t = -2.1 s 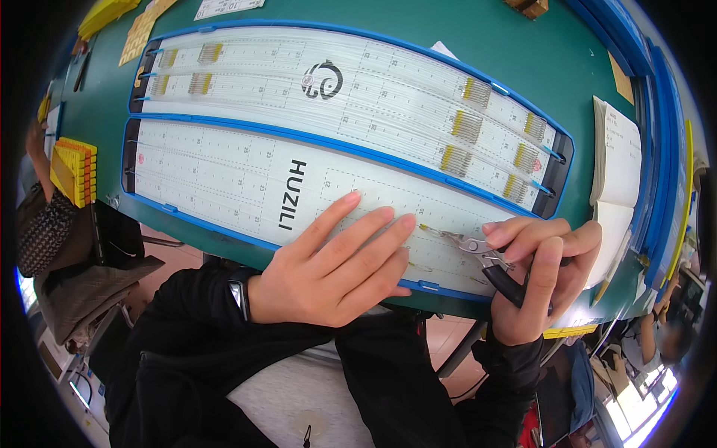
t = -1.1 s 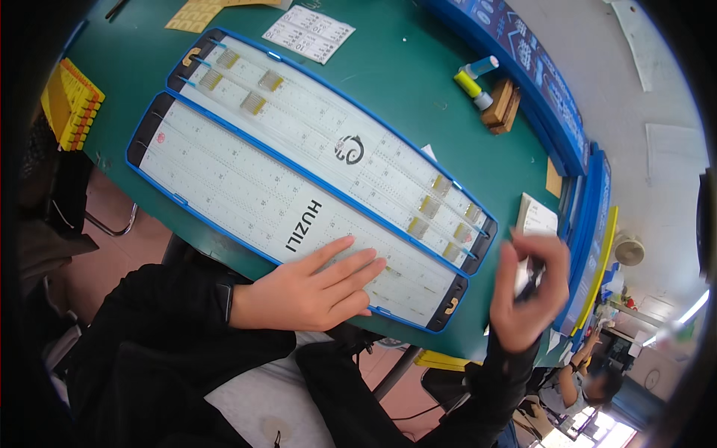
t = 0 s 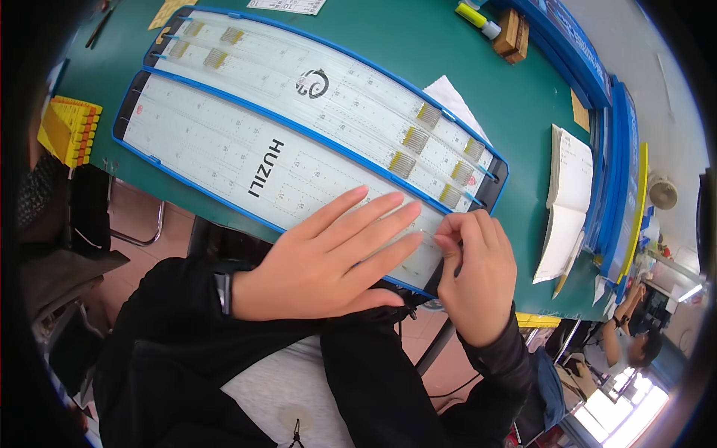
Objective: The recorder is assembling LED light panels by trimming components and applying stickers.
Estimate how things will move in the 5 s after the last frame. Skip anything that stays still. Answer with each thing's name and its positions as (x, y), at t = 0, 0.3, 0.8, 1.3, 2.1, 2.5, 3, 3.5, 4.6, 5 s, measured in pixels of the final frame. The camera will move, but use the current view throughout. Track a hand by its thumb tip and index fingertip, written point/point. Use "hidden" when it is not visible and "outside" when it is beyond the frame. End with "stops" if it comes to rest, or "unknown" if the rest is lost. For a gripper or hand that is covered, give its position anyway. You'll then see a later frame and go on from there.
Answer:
black-handled pliers: (511, 259) (502, 273) (484, 250) (471, 255) (470, 253) stops
small fishing hook on thin line: (406, 26) (406, 26) (406, 26) (427, 227) (429, 229) (425, 229) (420, 230) stops
left hand: (397, 302)/(405, 240) (385, 293)/(403, 226) (391, 273)/(407, 212) unknown
right hand: (448, 239)/(451, 238) (463, 249)/(491, 236) (557, 265)/(531, 249) (545, 262)/(518, 253) (544, 258)/(519, 251) (541, 256)/(517, 249) (533, 256)/(514, 247) (537, 256)/(520, 246) (541, 251)/(523, 248) (541, 252)/(524, 249)

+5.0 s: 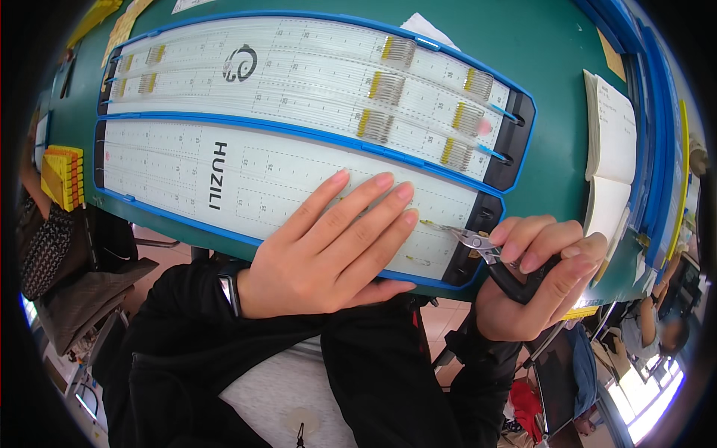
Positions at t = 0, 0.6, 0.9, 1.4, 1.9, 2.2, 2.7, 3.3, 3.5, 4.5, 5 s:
black-handled pliers: (494, 254) (491, 252) (490, 251) (495, 258) (496, 256) (492, 253) (492, 255) (509, 261) (550, 309) (544, 260) (544, 260)
left hand: (398, 278)/(405, 211) (400, 278)/(388, 236) (397, 276)/(379, 249) (401, 277)/(382, 252) (401, 279)/(382, 253) (403, 279)/(381, 254) (403, 279)/(380, 254) (401, 276)/(365, 261) (395, 274)/(360, 259) (395, 270)/(380, 268) (349, 392)/(426, 389)
right hand: (590, 265)/(568, 252) (580, 263)/(563, 248) (577, 259)/(560, 248) (588, 268)/(568, 252) (590, 269)/(567, 252) (587, 269)/(563, 250) (580, 265)/(561, 254) (599, 292)/(577, 261) (571, 311)/(585, 281) (567, 315)/(568, 317) outside

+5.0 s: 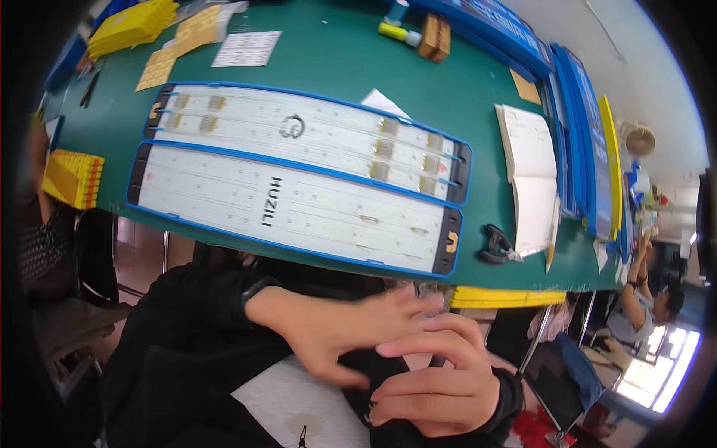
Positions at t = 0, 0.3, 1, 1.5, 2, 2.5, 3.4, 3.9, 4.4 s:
blue HUZILI hinged case: (297, 165) (297, 165) (297, 165) (297, 165) (297, 165) (297, 165) (303, 144) (295, 145) (316, 162)
left hand: (368, 374)/(436, 346) (243, 262)/(263, 294) (242, 200)/(260, 212) (189, 186)/(201, 203) (232, 183)/(227, 151) (181, 174)/(173, 164) (167, 166)/(163, 149) (166, 171)/(168, 147) (160, 184)/(171, 152)
right hand: (404, 400)/(388, 399) (566, 89)/(549, 85) (286, 220)/(247, 176) (275, 162)/(276, 155) (286, 183)/(276, 170) (244, 165)/(244, 160) (198, 147)/(204, 144) (198, 150)/(206, 148) (385, 80)/(387, 70)

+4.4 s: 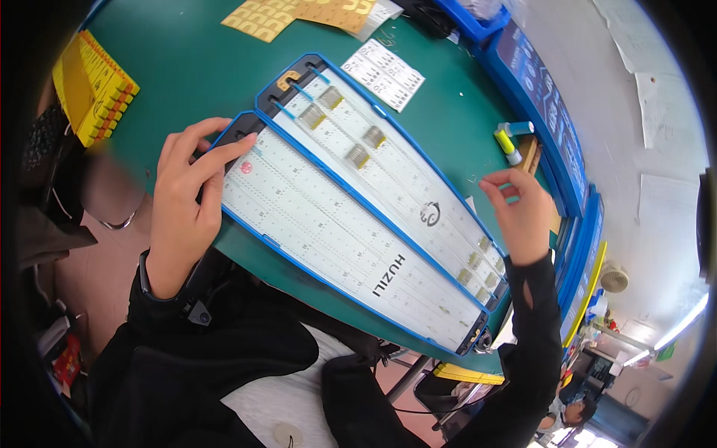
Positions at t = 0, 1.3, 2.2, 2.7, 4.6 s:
black-handled pliers: (483, 340) (483, 340) (465, 317) (457, 314) (462, 320)
small fishing hook on thin line: (472, 179) (490, 171) stops
left hand: (211, 169)/(246, 141) (378, 334)/(402, 291) (390, 332)/(387, 307) (394, 328)/(385, 307) (389, 333)/(377, 314)
right hand: (477, 185)/(483, 177) (473, 345)/(495, 317) (509, 326)/(499, 319) (503, 319)/(489, 318) (506, 319)/(491, 319)

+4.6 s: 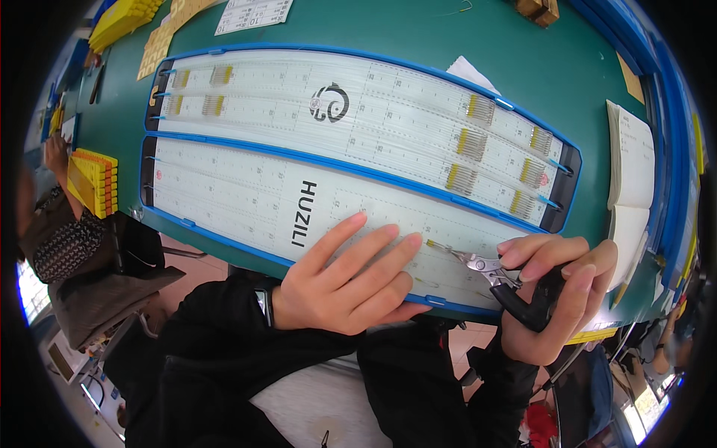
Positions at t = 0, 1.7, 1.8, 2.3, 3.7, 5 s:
black-handled pliers: (506, 280) hidden hidden (613, 140) (539, 283) (541, 287)
small fishing hook on thin line: (465, 7) (490, 21) (481, 14) hidden (493, 265) (495, 264)
left hand: (420, 300)/(386, 278) (428, 300)/(387, 283) (425, 299)/(385, 283) (383, 299)/(347, 287) (451, 308)/(463, 249) (448, 308)/(461, 248)
right hand: (593, 271)/(570, 269) (516, 41)/(517, 33) (507, 32)/(508, 26) (567, 116)/(571, 112) (619, 290)/(587, 283) (615, 282)/(592, 282)

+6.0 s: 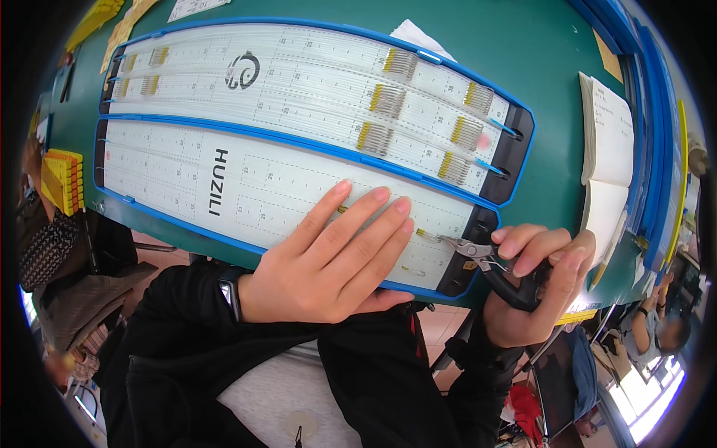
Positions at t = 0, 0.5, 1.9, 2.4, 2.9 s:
black-handled pliers: (493, 261) (496, 263) (558, 320) stops
left hand: (403, 288)/(393, 225) (402, 289)/(397, 224) (388, 270)/(395, 247) (393, 270)/(400, 245) (388, 266)/(393, 237)

